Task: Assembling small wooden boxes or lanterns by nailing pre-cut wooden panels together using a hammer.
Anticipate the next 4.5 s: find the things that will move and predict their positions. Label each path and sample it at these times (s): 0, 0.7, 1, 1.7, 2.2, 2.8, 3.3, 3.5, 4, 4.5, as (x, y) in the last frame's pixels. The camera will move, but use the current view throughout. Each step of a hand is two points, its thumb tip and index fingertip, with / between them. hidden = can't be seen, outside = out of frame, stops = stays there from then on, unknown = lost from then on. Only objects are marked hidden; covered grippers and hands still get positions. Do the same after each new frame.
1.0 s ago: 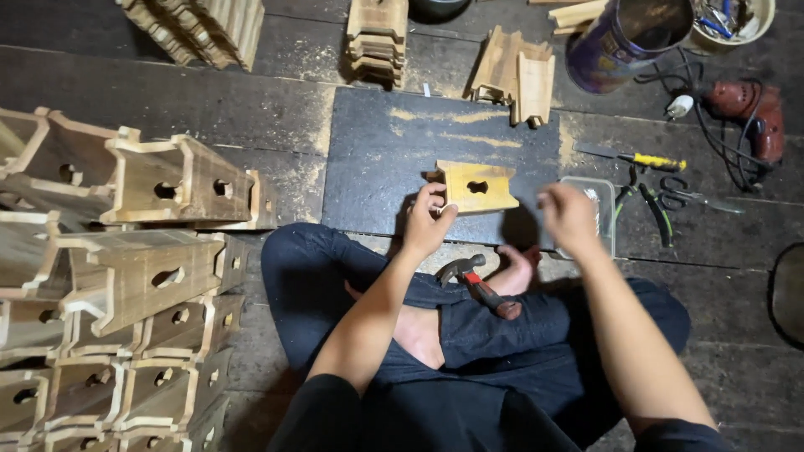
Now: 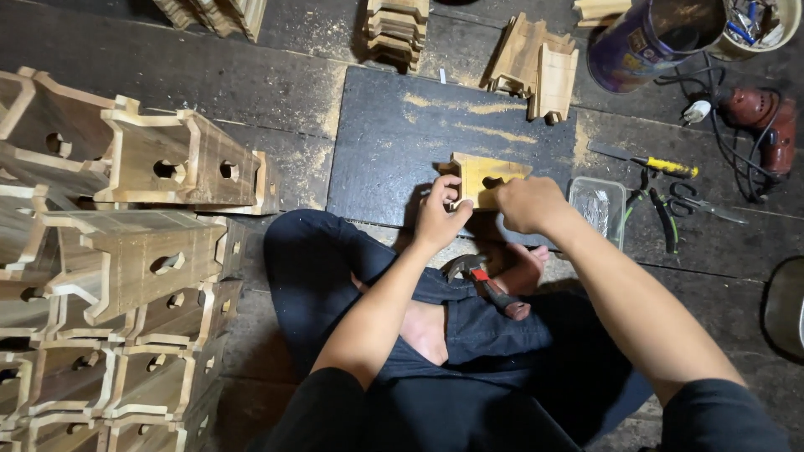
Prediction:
claw hammer with red and black handle: (480, 275) (480, 275) (480, 275) (516, 268) (533, 223) (527, 222) (582, 224) (523, 227) (560, 225) (516, 226)
left hand: (470, 206)/(458, 183) (471, 206)/(458, 183) (472, 206)/(458, 183) (490, 212)/(504, 202) (491, 212)/(493, 205) (488, 209)/(494, 182) (484, 210)/(486, 196) (486, 212)/(489, 194) (483, 206)/(489, 189) (484, 210)/(492, 181)
right hand: (509, 217)/(513, 213) (504, 208)/(503, 204) (504, 208)/(504, 207) (526, 289)/(523, 253) (528, 245)/(537, 225) (525, 239)/(532, 217) (566, 241)/(577, 225) (520, 243)/(528, 226) (526, 257)/(541, 242) (511, 240)/(518, 228)

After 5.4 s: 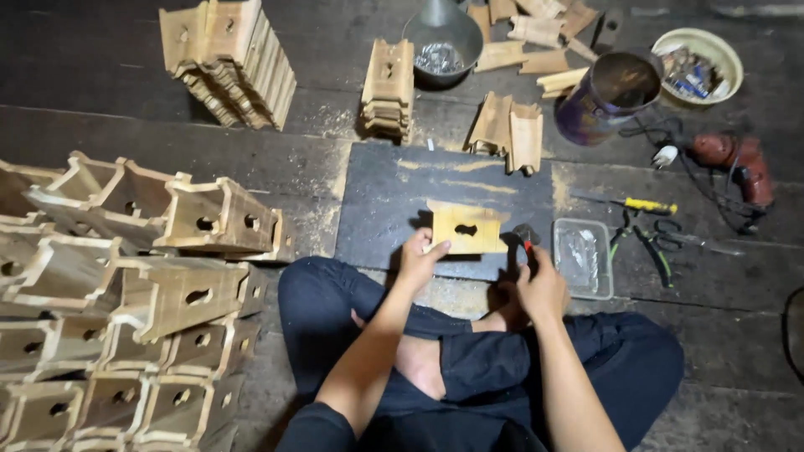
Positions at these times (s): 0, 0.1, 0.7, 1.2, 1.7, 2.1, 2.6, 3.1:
tapered wooden box with keyhole cutouts: (466, 229) (461, 225) (486, 276) (483, 326) (482, 325) (409, 304) (142, 389) outside
claw hammer with red and black handle: (529, 252) (521, 253) hidden hidden hidden hidden (432, 302) hidden
left hand: (451, 243)/(441, 236) (445, 241)/(435, 234) (490, 340)/(479, 317) (447, 367)/(424, 280) (464, 359)/(429, 252) (383, 324)/(343, 270) (36, 445)/(38, 435) outside
right hand: (521, 269)/(531, 251) (518, 269)/(525, 254) (478, 326)/(538, 242) (550, 367)/(591, 262) (574, 307)/(507, 226) (439, 290)/(440, 255) (354, 301)/(354, 259) (444, 227)/(438, 205)

